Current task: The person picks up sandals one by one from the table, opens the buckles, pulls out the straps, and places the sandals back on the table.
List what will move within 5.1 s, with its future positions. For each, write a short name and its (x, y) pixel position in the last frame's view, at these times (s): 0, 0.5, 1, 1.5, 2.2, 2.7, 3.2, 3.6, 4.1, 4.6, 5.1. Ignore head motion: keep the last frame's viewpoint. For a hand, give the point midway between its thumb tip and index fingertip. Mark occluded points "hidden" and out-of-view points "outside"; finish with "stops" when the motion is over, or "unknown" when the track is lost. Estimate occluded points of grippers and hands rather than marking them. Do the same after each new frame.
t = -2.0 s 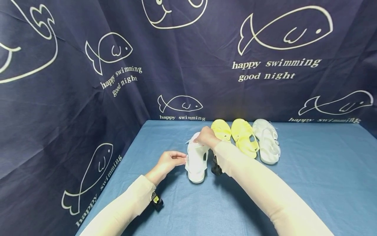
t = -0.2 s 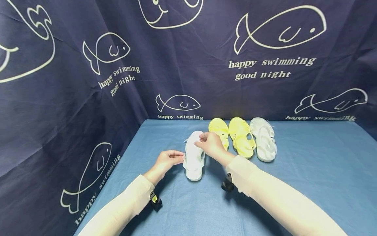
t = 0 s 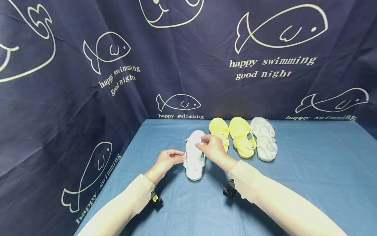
white sandal: (194, 155) (195, 155) (195, 155) (195, 155) (195, 155) (195, 155) (195, 152) (195, 149) (195, 145) (194, 141) (194, 138)
left hand: (188, 157) (189, 157) (189, 156) (189, 161) (190, 164) (189, 164) (190, 161) (190, 157) (189, 153) (189, 148) (189, 145)
right hand: (202, 141) (205, 146) (206, 151) (206, 156) (204, 159) (204, 158) (203, 156) (203, 153) (203, 148) (203, 143) (202, 140)

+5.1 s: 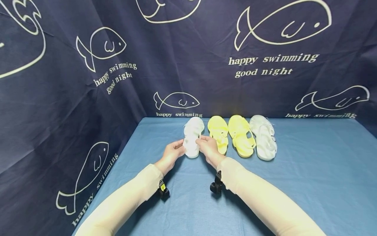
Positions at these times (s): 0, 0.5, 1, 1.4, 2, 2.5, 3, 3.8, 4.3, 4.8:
left hand: (188, 145) (188, 144) (187, 144) (186, 143) (185, 139) (189, 134) (192, 130) (207, 130) (214, 131) (216, 134)
right hand: (201, 139) (202, 139) (202, 138) (204, 136) (206, 134) (212, 130) (222, 127) (233, 129) (233, 132) (231, 135)

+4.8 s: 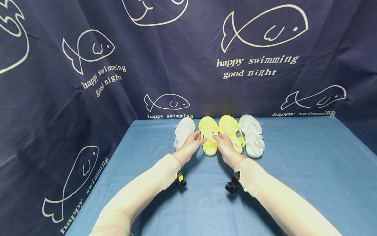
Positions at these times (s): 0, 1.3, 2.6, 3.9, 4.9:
yellow sandal: (209, 136) (208, 138) (207, 150) (207, 157) (207, 158)
left hand: (206, 134) (210, 140) (208, 151) (207, 161) (210, 147)
right hand: (221, 134) (216, 139) (216, 152) (216, 160) (218, 164)

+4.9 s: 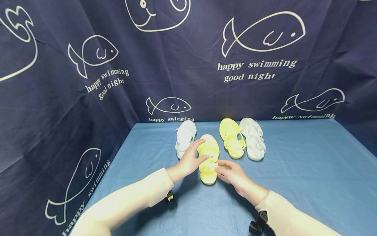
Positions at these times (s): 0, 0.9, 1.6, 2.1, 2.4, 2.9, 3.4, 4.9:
left hand: (211, 148) (217, 160) (217, 162) (214, 163) (214, 162) (216, 162) stops

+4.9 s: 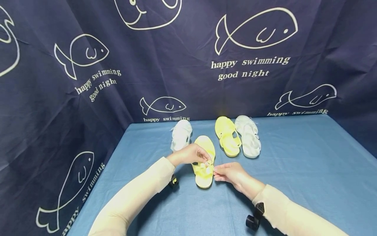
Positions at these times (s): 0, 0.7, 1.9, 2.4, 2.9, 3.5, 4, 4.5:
right hand: (217, 171) (217, 167) (217, 165) (215, 159) (215, 159) (215, 160) (216, 162) (217, 167)

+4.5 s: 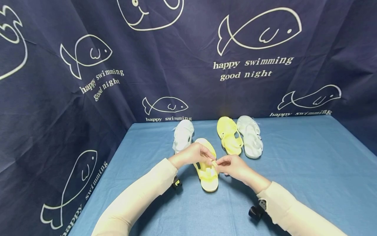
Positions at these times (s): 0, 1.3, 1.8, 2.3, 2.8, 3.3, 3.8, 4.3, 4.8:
left hand: (217, 162) (218, 154) (212, 159) (211, 159) (211, 158) (209, 154) (208, 152) (204, 147) (204, 145)

